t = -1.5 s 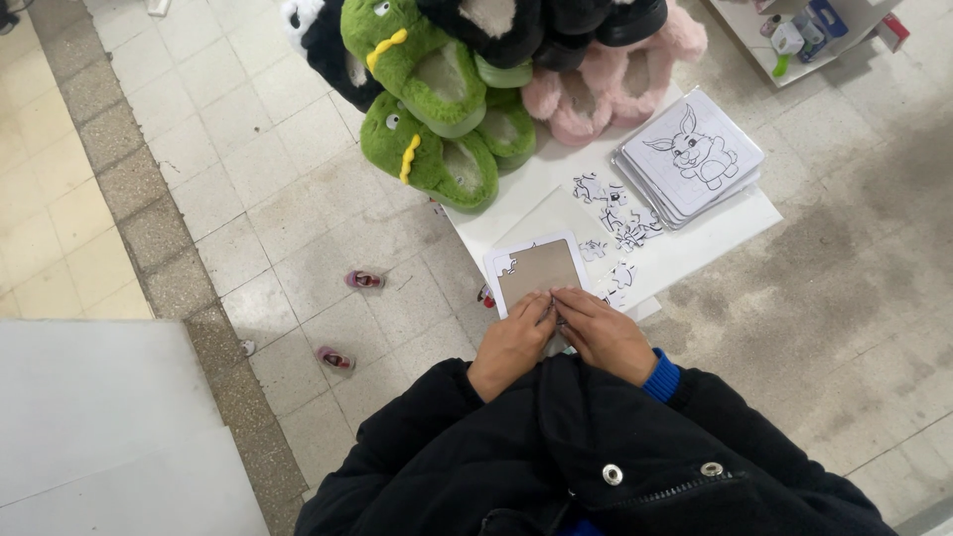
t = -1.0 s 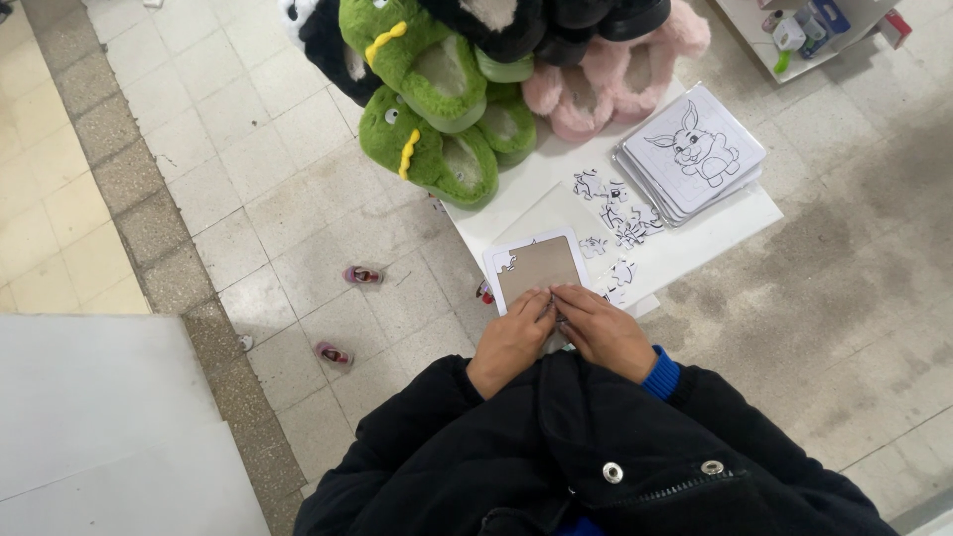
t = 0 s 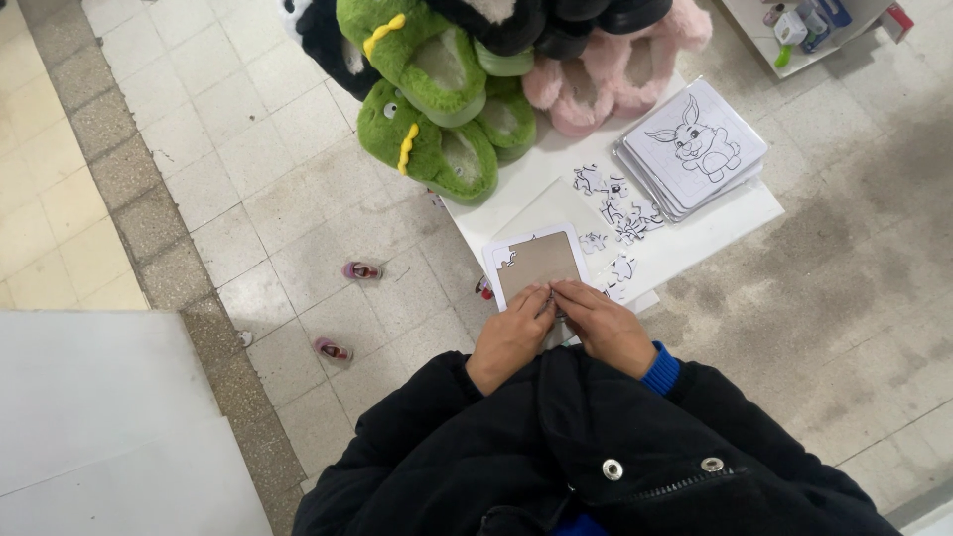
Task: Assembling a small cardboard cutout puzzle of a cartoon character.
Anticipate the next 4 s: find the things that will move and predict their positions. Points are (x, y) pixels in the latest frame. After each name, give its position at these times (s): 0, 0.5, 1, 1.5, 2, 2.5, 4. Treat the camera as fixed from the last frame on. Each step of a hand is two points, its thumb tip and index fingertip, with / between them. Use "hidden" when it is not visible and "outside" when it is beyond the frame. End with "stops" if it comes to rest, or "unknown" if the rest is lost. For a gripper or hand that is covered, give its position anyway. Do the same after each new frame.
white-framed cardboard puzzle board: (539, 272) (539, 273) (539, 274) (540, 274) (541, 272) (540, 272) (530, 252)
left hand: (541, 320)/(550, 299) (541, 321)/(551, 299) (542, 321)/(551, 299) (540, 322)/(552, 301) (541, 320)/(550, 299) (541, 320)/(550, 298) (544, 313)/(536, 275)

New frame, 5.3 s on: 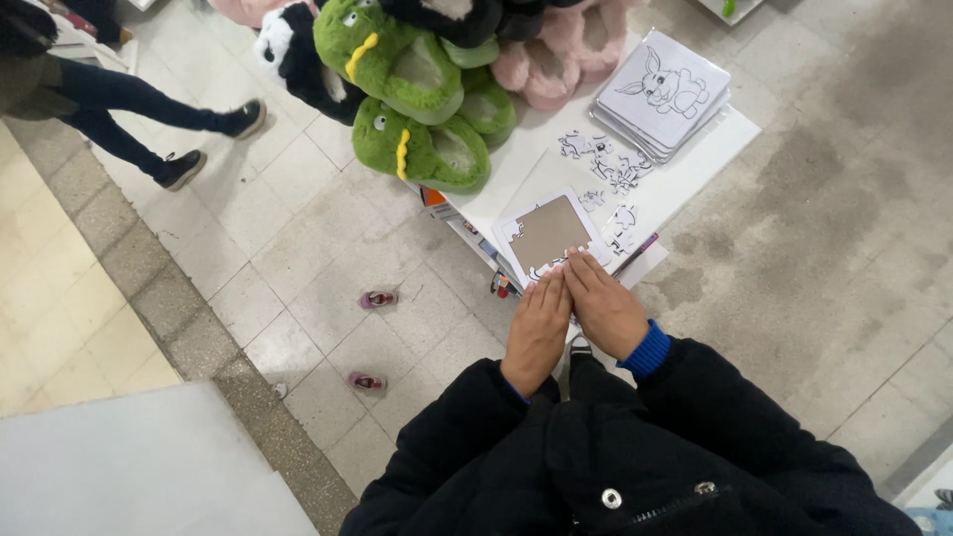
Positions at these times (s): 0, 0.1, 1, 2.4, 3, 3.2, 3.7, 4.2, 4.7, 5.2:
white-framed cardboard puzzle board: (551, 241) (551, 242) (546, 250) (547, 263) (549, 262) stops
left hand: (559, 310)/(563, 271) (560, 309)/(563, 274) (569, 312)/(567, 275) (569, 307)/(569, 303) (572, 309)/(570, 303) (576, 307)/(572, 303) (576, 301)/(573, 302) (579, 301)/(573, 304) (577, 301)/(573, 299) (570, 305)/(572, 299)
right hand: (576, 300)/(568, 263) (581, 305)/(572, 269) (592, 307)/(571, 273) (582, 311)/(569, 276) (589, 306)/(570, 278) (589, 304)/(570, 276) (591, 304)/(572, 274) stops

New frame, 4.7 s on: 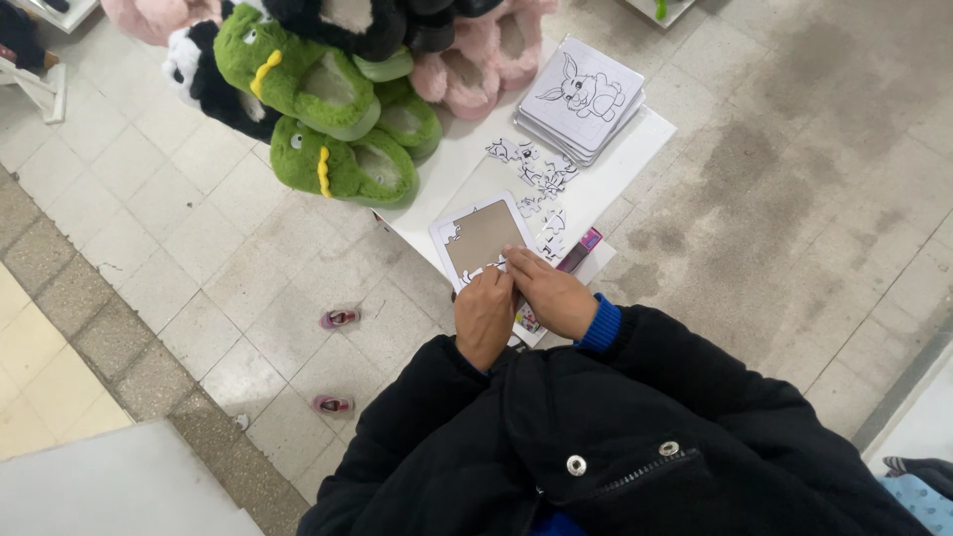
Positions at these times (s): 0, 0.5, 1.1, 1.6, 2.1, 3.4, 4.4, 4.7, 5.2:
left hand: (513, 286)/(509, 284) (506, 290)/(507, 284) (511, 287)/(508, 286) (508, 288)/(509, 287) (507, 287)/(509, 285) (510, 296)/(511, 295) (487, 293)/(492, 266) (493, 287)/(491, 267) (495, 288)/(501, 271)
right hand: (530, 290)/(508, 261) (533, 295)/(507, 262) (533, 293)/(507, 259) (533, 292)/(508, 261) (533, 303)/(506, 262) (527, 290)/(505, 262) (517, 299)/(502, 263) (520, 300)/(507, 264) (517, 274)/(507, 265)

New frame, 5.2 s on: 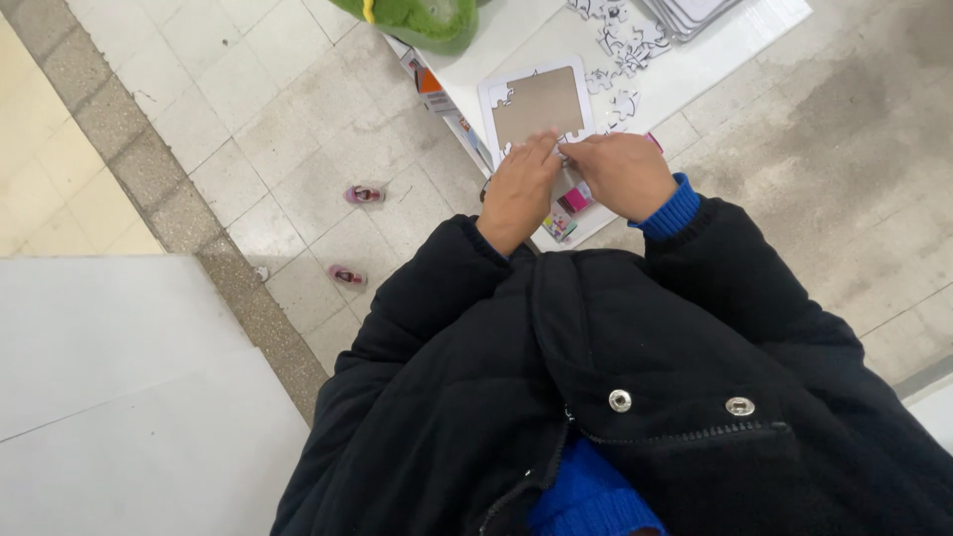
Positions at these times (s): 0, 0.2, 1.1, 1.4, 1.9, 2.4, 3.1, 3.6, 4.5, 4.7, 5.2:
white line-art puzzle piece: (600, 80) (600, 80) (607, 76) (598, 58) (606, 78) (566, 134) (525, 95) (515, 96) (545, 86) (562, 89) (563, 67)
left hand: (543, 174)/(554, 155) (549, 174)/(557, 157) (552, 174)/(559, 159) (552, 174)/(558, 160) (548, 175)/(558, 160) (561, 148)/(560, 147) (513, 142)/(506, 105) (509, 136)/(505, 108) (517, 137)/(505, 102) (513, 134)/(503, 107) (508, 138)/(503, 110)
right hand: (574, 157)/(564, 146) (590, 156)/(573, 138) (613, 96)/(608, 72) (617, 83)/(608, 60) (615, 65)/(620, 55) (584, 128)/(571, 108) (538, 90)/(533, 77) (526, 91)/(520, 81) (558, 78)/(570, 79) (576, 75)/(586, 76) (582, 61)/(574, 53)

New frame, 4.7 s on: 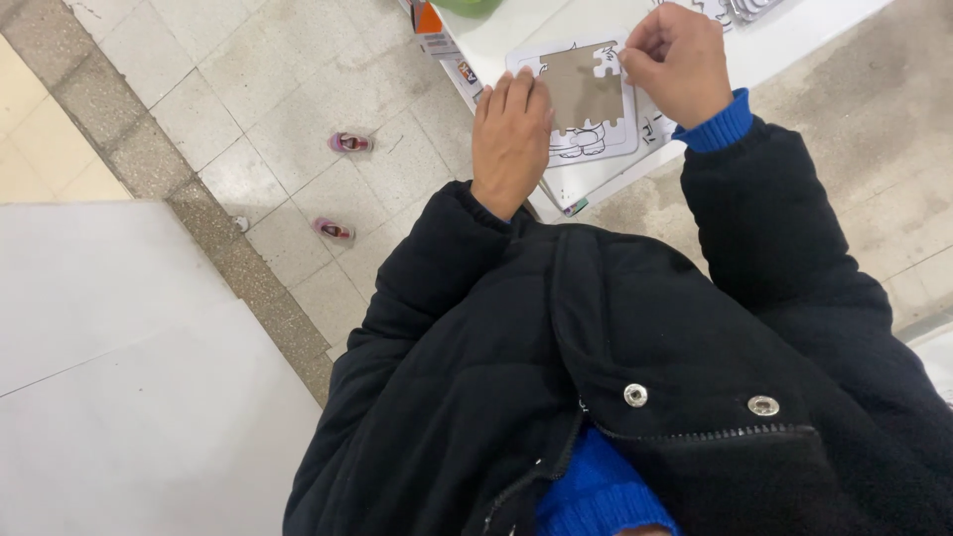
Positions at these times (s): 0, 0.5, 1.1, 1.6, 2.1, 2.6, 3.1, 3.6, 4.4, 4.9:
white line-art puzzle piece: (606, 63) (610, 37) (586, 54) (587, 55) (584, 57) (586, 56) (590, 57) (592, 65) (592, 65) hidden
white puzzle piece with dense black lines: hidden hidden hidden hidden hidden hidden hidden hidden (647, 54) (575, 69)
right hand: (625, 49)/(635, 50) (634, 32)/(625, 22) (602, 47)/(600, 34) (607, 53)/(603, 39) (597, 63)/(588, 48) (595, 65)/(596, 58) (585, 111)/(591, 68) (712, 46)/(728, 43) (666, 48)/(667, 37) (586, 62)/(585, 50)

